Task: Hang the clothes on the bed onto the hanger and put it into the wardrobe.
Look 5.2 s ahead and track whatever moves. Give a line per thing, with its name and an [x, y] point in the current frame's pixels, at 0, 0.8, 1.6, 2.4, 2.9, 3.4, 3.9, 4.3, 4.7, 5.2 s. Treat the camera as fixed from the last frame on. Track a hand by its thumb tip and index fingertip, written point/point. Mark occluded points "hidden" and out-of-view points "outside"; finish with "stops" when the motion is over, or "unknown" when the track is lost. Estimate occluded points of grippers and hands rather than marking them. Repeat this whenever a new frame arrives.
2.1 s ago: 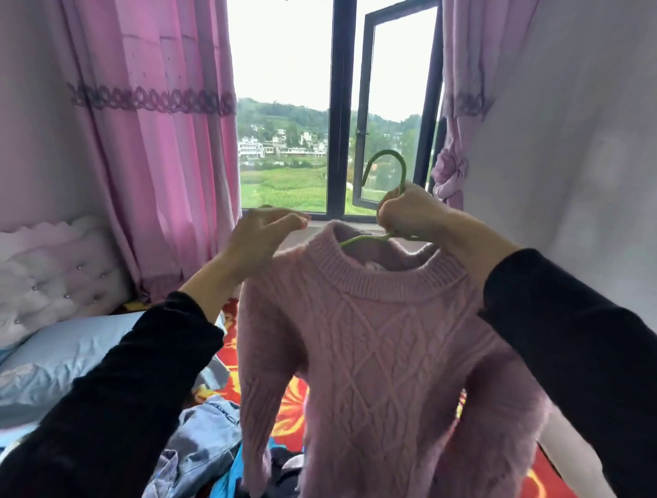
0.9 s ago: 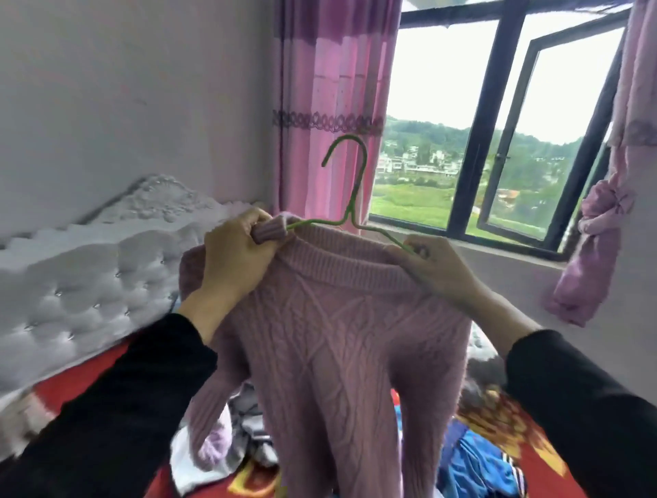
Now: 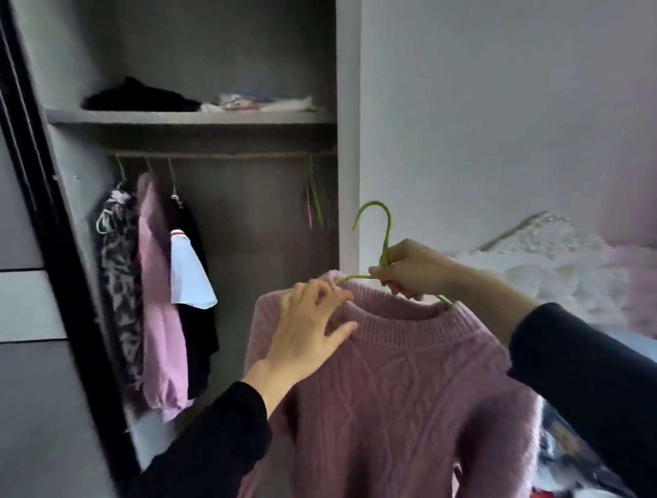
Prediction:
pink cable-knit sweater: [390, 400] [281, 296] [219, 220] [201, 219] [192, 200] [192, 200] [192, 200] [192, 200] hidden hidden
green wire hanger: [382, 275] [254, 227] [211, 171] [188, 175] [190, 183] [190, 183] [190, 183] hidden hidden hidden
pink wire hanger: [308, 205] [308, 205] [308, 205] [308, 205] [308, 205] [310, 199] [300, 198] [307, 249] [365, 332] outside
left hand: [358, 322]/[351, 292] [244, 258]/[251, 244] [173, 166]/[170, 153] [167, 158]/[168, 146] [238, 157]/[240, 144] [251, 166]/[252, 151] [253, 166]/[250, 149] [275, 200]/[275, 187] [328, 222]/[337, 213] [616, 409]/[643, 406]
right hand: [371, 270]/[387, 285] [255, 224]/[260, 234] [210, 170]/[215, 170] [186, 171]/[194, 181] [270, 176]/[277, 176] [304, 188]/[305, 183] [286, 173]/[289, 178] [304, 228]/[300, 229] [351, 300]/[361, 314] outside

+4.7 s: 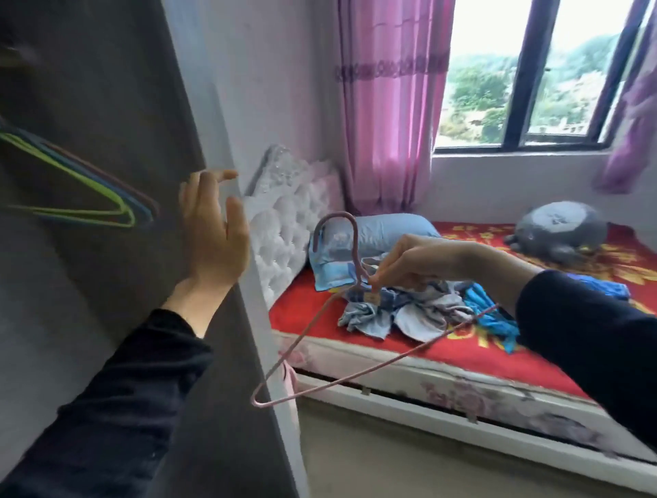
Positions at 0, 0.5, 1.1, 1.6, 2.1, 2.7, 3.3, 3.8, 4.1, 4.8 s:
pink wire hanger: [370, 318] [639, 302] outside outside [627, 299] [625, 268] outside outside outside outside
white collared shirt: hidden [601, 331] [601, 331] [601, 331] [590, 326] [601, 292] [632, 207] [630, 184] [629, 187] [631, 209]
left hand: [231, 197]/[233, 176] [529, 239]/[528, 230] [602, 243]/[597, 240] [594, 276]/[584, 272] [598, 325]/[583, 307] [590, 265]/[592, 267] [616, 143]/[615, 155] [629, 108]/[632, 118] [631, 100]/[631, 109] [643, 193]/[626, 205]
right hand: [368, 289]/[385, 298] [638, 281]/[644, 284] outside outside [619, 311]/[621, 310] [621, 271]/[636, 272] outside outside outside [653, 125]/[647, 129]

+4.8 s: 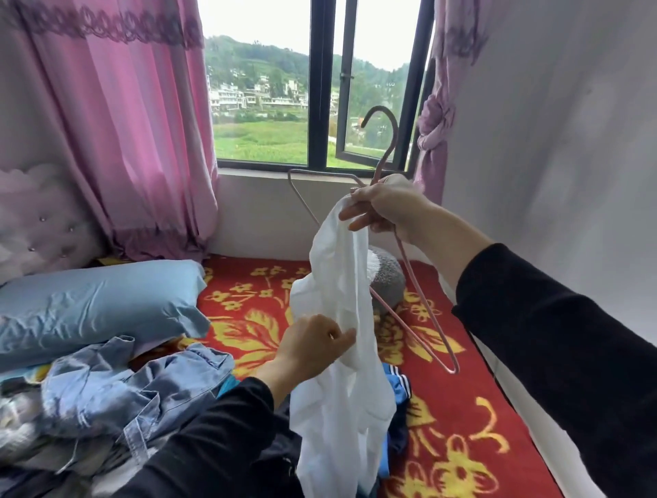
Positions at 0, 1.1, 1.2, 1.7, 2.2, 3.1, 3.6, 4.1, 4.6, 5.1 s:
pink wire hanger: [380, 236] [388, 261] [388, 227] [381, 212] [448, 238] [457, 259] [411, 304] [362, 293] [347, 293] [313, 280]
white collared shirt: [342, 354] [318, 331] [327, 325] [341, 322] [358, 314] [324, 351] [331, 355] [329, 353] [315, 358] [322, 345]
left hand: [354, 329]/[330, 353] [308, 185]/[312, 204] [302, 190]/[310, 207] [380, 249]/[355, 230] [284, 211]/[303, 210] [327, 232]/[316, 235] [325, 224]/[311, 240] [333, 263]/[327, 248] [319, 254]/[336, 251] [286, 240]/[308, 237]
right hand: [355, 195]/[347, 202] [363, 231]/[369, 243] [366, 199]/[369, 213] [347, 179]/[363, 189] [414, 198]/[426, 210] [457, 211]/[449, 231] [405, 268]/[407, 287] [361, 256]/[354, 273] [333, 299]/[344, 300] [353, 297]/[369, 294]

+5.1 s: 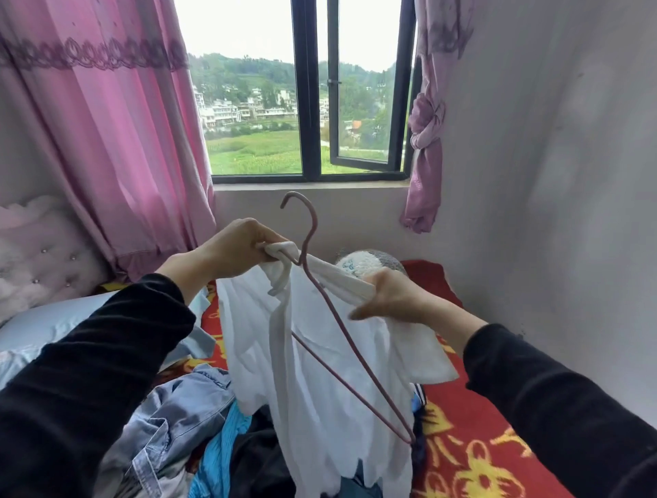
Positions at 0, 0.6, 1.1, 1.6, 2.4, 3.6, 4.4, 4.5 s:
pink wire hanger: [308, 298] [291, 269] [294, 250] [326, 138] [288, 137] hidden hidden hidden
white collared shirt: [323, 365] [304, 351] [300, 349] [324, 270] [297, 271] hidden hidden hidden
left hand: [277, 258]/[299, 253] [254, 226]/[272, 221] [257, 233]/[273, 217] [237, 99]/[250, 90] [213, 135]/[223, 136] unknown
right hand: [352, 311]/[368, 308] [405, 267]/[409, 270] [348, 265]/[331, 259] [381, 119]/[388, 140] [333, 131]/[322, 122] unknown

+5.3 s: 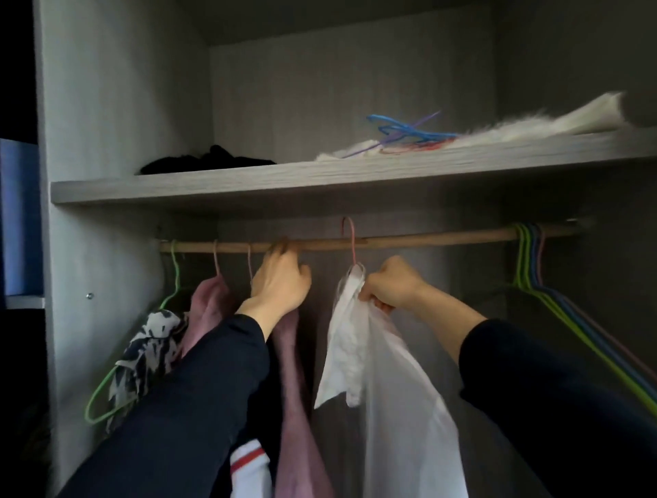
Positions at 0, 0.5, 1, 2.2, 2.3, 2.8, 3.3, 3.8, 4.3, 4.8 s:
pink wire hanger: [356, 287] [328, 294] hidden [321, 279] [321, 279] [321, 279] [321, 279] hidden hidden hidden
white collared shirt: [390, 395] [341, 391] [317, 326] [317, 326] [317, 326] [317, 326] [317, 326] [317, 326] hidden hidden
green wire hanger: [529, 298] [529, 298] [529, 298] [505, 314] [496, 314] [487, 328] outside hidden hidden hidden
left hand: [300, 262]/[296, 240] [293, 258]/[297, 234] [346, 242]/[346, 225] [410, 263]/[404, 228] [410, 262]/[403, 228] [414, 263]/[404, 228] [522, 337]/[503, 306] unknown
right hand: [364, 294]/[369, 298] [333, 311]/[336, 314] [378, 292]/[383, 298] [491, 280]/[498, 282] [489, 279]/[494, 282] [479, 296]/[480, 305] outside unknown

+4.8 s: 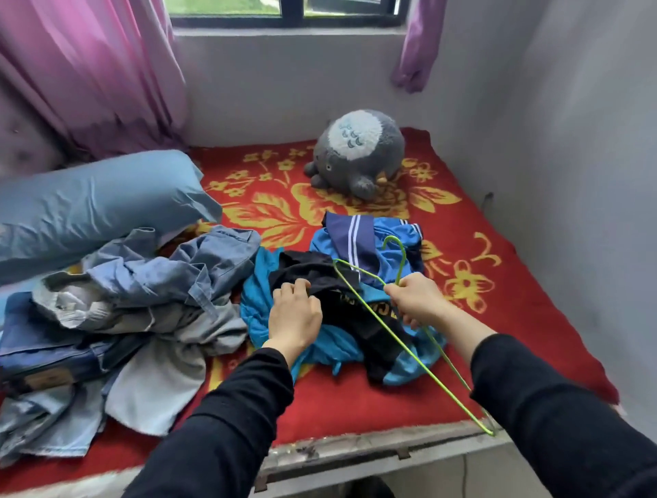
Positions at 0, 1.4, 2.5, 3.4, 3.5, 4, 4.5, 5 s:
green wire hanger: [406, 323] [383, 237] [442, 52] outside outside outside [488, 21] [471, 85]
black and teal sweatshirt: [354, 313] [358, 271] [353, 117] [368, 128] [366, 126] [381, 104] [378, 126] [391, 148]
left hand: [309, 295]/[305, 283] [336, 242]/[338, 240] outside/[324, 3] [361, 115]/[341, 123] [369, 97]/[349, 117] [329, 43]/[327, 69] [274, 48]/[281, 50] outside/[321, 8]
right hand: [389, 287]/[397, 305] [373, 232]/[384, 224] outside/[409, 11] outside outside outside outside [462, 54]/[468, 65]

